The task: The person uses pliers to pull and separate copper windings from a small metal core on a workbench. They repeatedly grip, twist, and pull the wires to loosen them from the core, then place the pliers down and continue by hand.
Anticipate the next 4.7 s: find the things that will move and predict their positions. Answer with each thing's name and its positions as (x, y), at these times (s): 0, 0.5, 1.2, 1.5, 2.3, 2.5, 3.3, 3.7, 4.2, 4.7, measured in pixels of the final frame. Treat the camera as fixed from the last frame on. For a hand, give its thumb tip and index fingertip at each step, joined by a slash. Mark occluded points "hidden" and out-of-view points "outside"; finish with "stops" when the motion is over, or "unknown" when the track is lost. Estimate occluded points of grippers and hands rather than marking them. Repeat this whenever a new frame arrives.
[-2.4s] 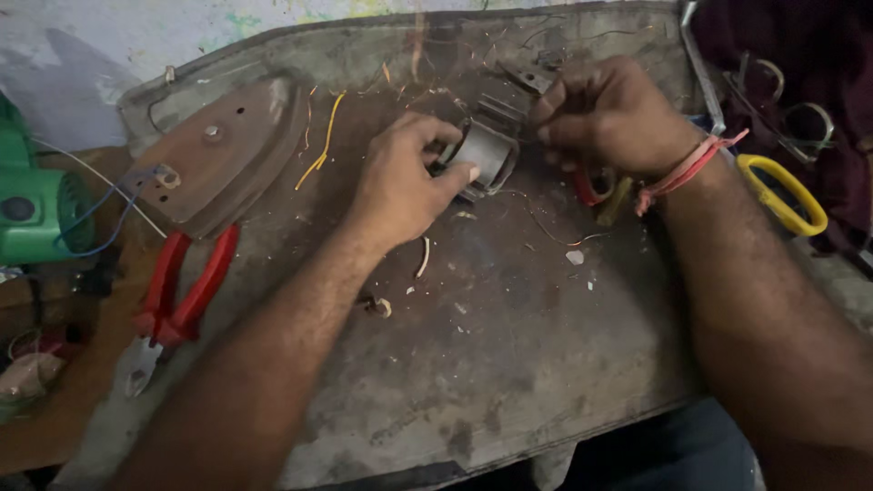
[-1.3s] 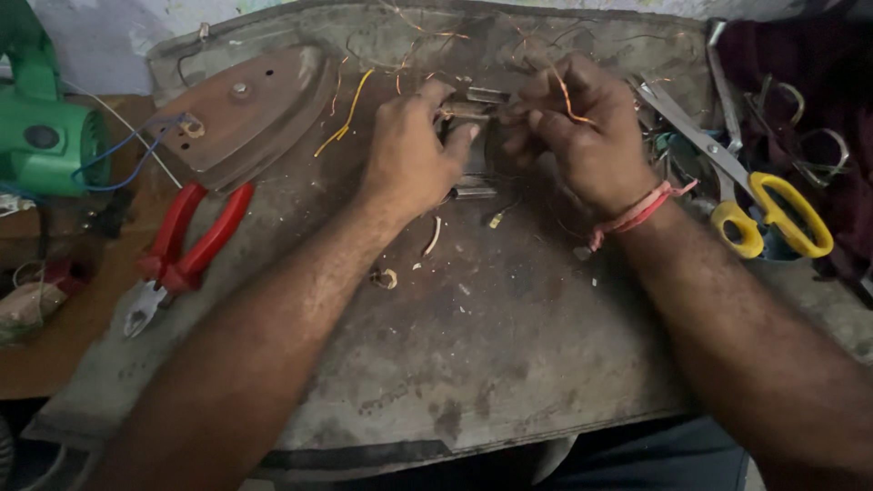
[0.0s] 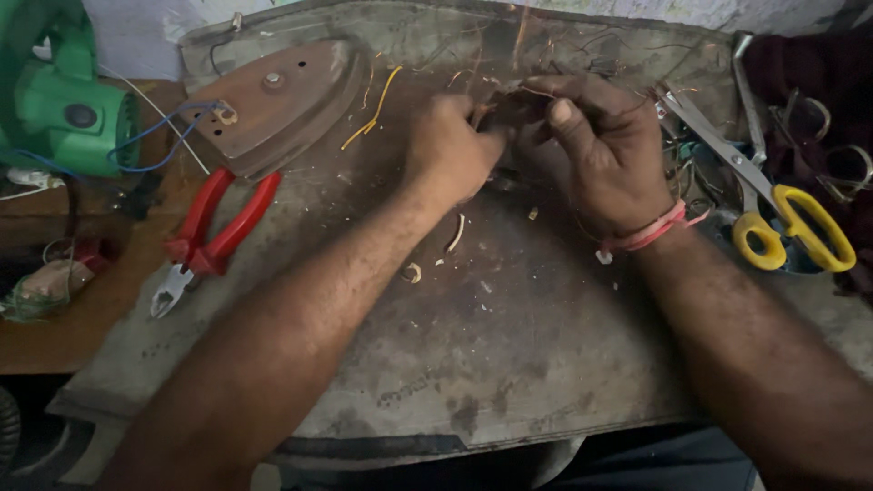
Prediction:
small metal core with copper windings: (502, 139) (500, 130) (507, 134) (498, 127) (500, 129) (505, 126) (500, 119) (496, 125) (491, 129) (473, 127)
loose copper wire strand: (535, 90) (543, 118) (630, 119) (532, 130) (560, 200) (585, 232) (662, 197) (707, 211) (689, 230) (619, 237)
left hand: (507, 127)/(485, 126) (494, 137)/(497, 65) (521, 141)/(519, 49) (508, 121)/(517, 58) (506, 111)/(526, 67) (507, 108)/(523, 64) (506, 105)/(512, 62) (494, 119)/(527, 78) (508, 78)/(492, 78) (477, 76)/(472, 73)
right hand: (551, 112)/(532, 94) (608, 82)/(569, 137) (654, 53)/(616, 120) (654, 61)/(606, 114) (592, 103)/(593, 164) (577, 121)/(585, 178) (585, 176)/(622, 226) (631, 153)/(636, 179) (630, 152)/(610, 181) (587, 157)/(580, 143)

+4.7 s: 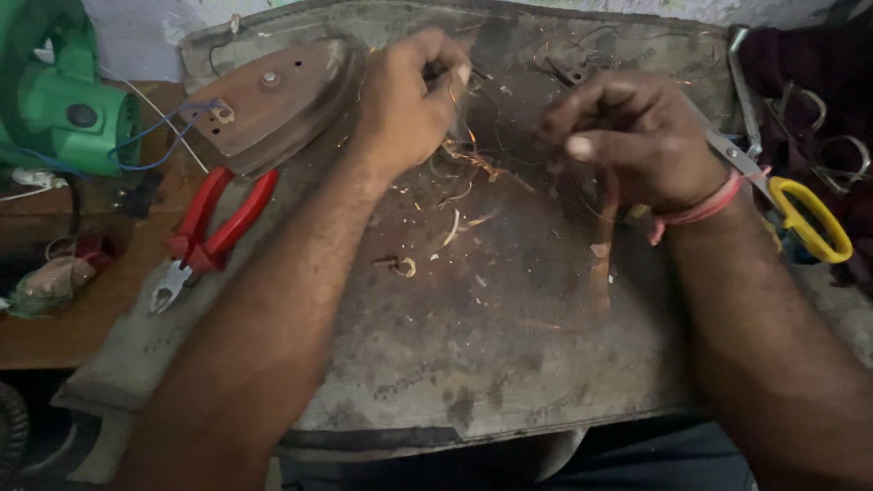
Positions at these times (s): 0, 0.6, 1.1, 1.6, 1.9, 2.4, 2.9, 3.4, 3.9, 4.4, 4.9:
small metal core with copper windings: (461, 120) (455, 116) (475, 119) (474, 125) (466, 125) (480, 127) (474, 121) (492, 113) (481, 110) (481, 112) (471, 112)
loose copper wire strand: (604, 225) (476, 187) (573, 70) (539, 95) (489, 64) (509, 64) (407, 22) (527, 24) (553, 50) (516, 61) (568, 72)
left hand: (463, 69)/(459, 67) (456, 53)/(444, 77) (475, 112)/(480, 76) (501, 81)/(483, 75) (495, 66)/(480, 89) (527, 52)/(509, 71) (396, 3)/(454, 74) (486, 100)/(488, 89) (478, 87)/(478, 91) (498, 100)/(476, 104) (476, 100)/(465, 83)
right hand: (571, 146)/(564, 132) (496, 187)/(491, 160) (676, 44)/(616, 37) (563, 99)/(565, 93) (488, 193)/(492, 147) (459, 182)/(448, 128) (488, 145)/(482, 150) (493, 142)/(508, 144) (534, 101)/(509, 83) (513, 99)/(499, 107) (595, 80)/(577, 94)

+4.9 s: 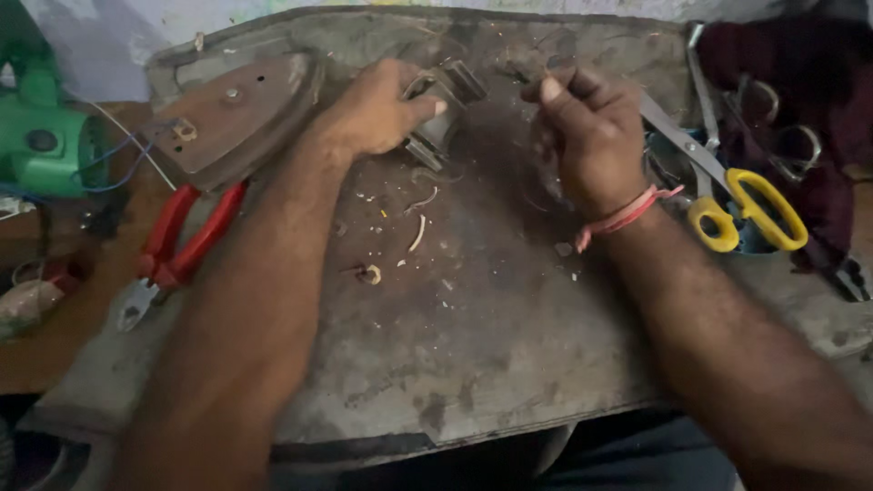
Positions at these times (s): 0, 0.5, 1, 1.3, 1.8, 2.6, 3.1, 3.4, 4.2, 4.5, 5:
small metal core with copper windings: (439, 116) (442, 120) (446, 121) (454, 125) (474, 130) (480, 131) (478, 129) (479, 133) (484, 130) (468, 133) (455, 125)
loose copper wire strand: (525, 75) (506, 43) (490, 15) (527, 72) (559, 122) (555, 111) (544, 130) (584, 115) (544, 99) (628, 14) (554, 32)
left hand: (443, 104)/(432, 88) (449, 110)/(436, 82) (447, 111)/(440, 90) (461, 112)/(448, 91) (477, 132)/(474, 106) (469, 135)/(465, 78) (466, 133)/(459, 87) (480, 125)/(460, 88) (461, 137)/(467, 115) (478, 125)/(459, 99) (458, 112)/(457, 107)
right hand: (551, 81)/(535, 96) (669, 13)/(647, 31) (597, 65)/(602, 63) (521, 134)/(531, 58) (532, 96)/(507, 78) (517, 93)/(508, 95) (517, 106)/(506, 109) (537, 93)/(529, 111) (521, 105)/(517, 138) (681, 29)/(658, 46) (686, 14)/outside

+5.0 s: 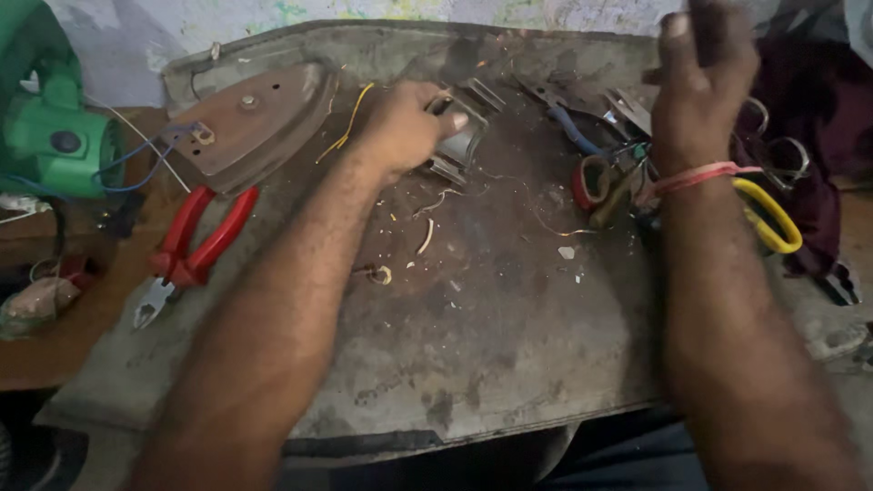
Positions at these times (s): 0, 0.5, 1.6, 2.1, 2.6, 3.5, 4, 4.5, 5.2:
small metal core with copper windings: (458, 132) (453, 137) (454, 139) (451, 146) (454, 150) (459, 158) (464, 149) stops
blue-handled needle-nose pliers: (562, 113) (560, 116) (586, 106) (611, 90) (572, 141) (486, 184) (535, 148) (534, 188) (546, 174)
loose copper wire strand: (554, 45) (494, 60) (494, 60) (471, 62) (450, 38) (499, 71) (413, 104) (506, 125) (578, 98)
left hand: (462, 120)/(460, 115) (458, 120)/(450, 103) (457, 135)/(457, 83) (464, 87)/(461, 81) (458, 78)/(464, 94) (472, 96)/(475, 93) (468, 134)/(454, 109) (461, 140)/(445, 128) (455, 142)/(454, 92)
right hand: (676, 29)/outside (573, 147)/(587, 131) (613, 99)/(606, 106) (641, 80)/(608, 83) (590, 175)/(553, 158) (513, 197)/(495, 227) (527, 195)/(549, 182) (535, 219)/(549, 219) (559, 199)/(552, 223)

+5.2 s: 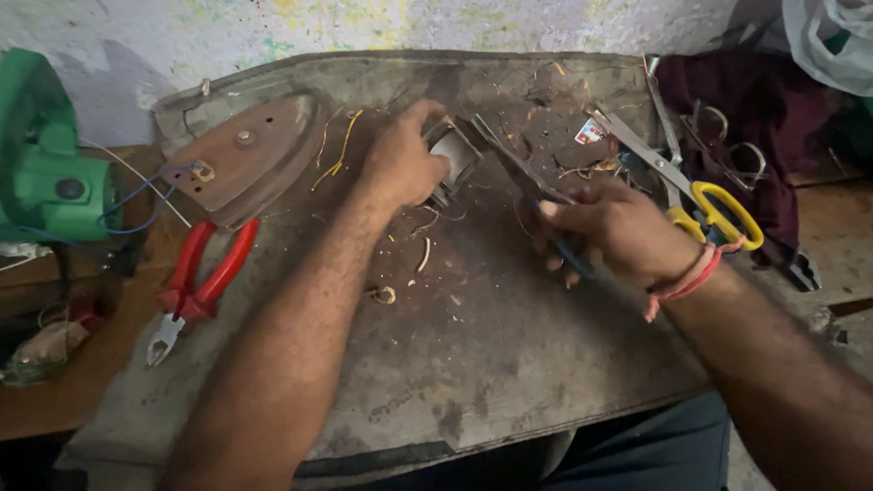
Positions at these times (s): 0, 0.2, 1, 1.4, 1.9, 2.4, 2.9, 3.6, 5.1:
small metal core with copper windings: (453, 158) (441, 164) (441, 162) (440, 160) (440, 160) (442, 159) (445, 147) (421, 117) (432, 149)
blue-handled needle-nose pliers: (535, 188) (523, 175) (499, 155) (510, 159) (509, 155) (490, 161) (504, 162) (583, 138) (566, 123)
loose copper wire strand: (559, 116) (464, 73) (397, 115) (381, 115) (389, 88) (440, 103) hidden hidden hidden
left hand: (444, 159)/(440, 111) (449, 158)/(426, 134) (439, 154)/(432, 127) (444, 153)/(441, 126) (439, 155)/(439, 134) (442, 159)/(429, 138) (455, 130)/(443, 96) (422, 103)/(414, 77) (444, 140)/(448, 104)
right hand: (548, 208)/(542, 231) (528, 208)/(548, 222) (512, 187)/(526, 168) (539, 194)/(543, 172) (527, 192)/(544, 170) (506, 199)/(518, 180) (539, 163)/(520, 204) (590, 169)/(608, 201) (589, 172)/(566, 193)

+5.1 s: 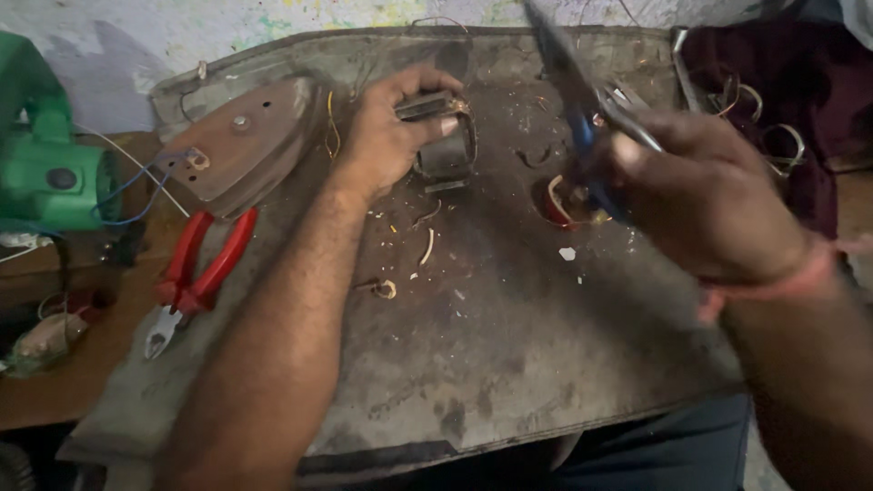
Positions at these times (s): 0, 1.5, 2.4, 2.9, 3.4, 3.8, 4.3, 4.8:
small metal core with copper windings: (439, 139) (443, 146) (442, 141) (455, 132) (480, 133) (493, 133) stops
blue-handled needle-nose pliers: (584, 109) (484, 85) (469, 105) (513, 81) (526, 64) stops
left hand: (452, 129)/(456, 91) (455, 134)/(456, 101) (439, 122)/(432, 93) (435, 122)/(435, 82) (451, 123)/(457, 81) (465, 124)/(460, 126) (471, 131)/(458, 132) (475, 118)/(451, 129)
right hand: (609, 164)/(583, 186) (474, 139)/(485, 130) (469, 161)/(478, 140) (508, 90)/(499, 108) (500, 99)/(499, 77) (503, 100)/(501, 85) stops

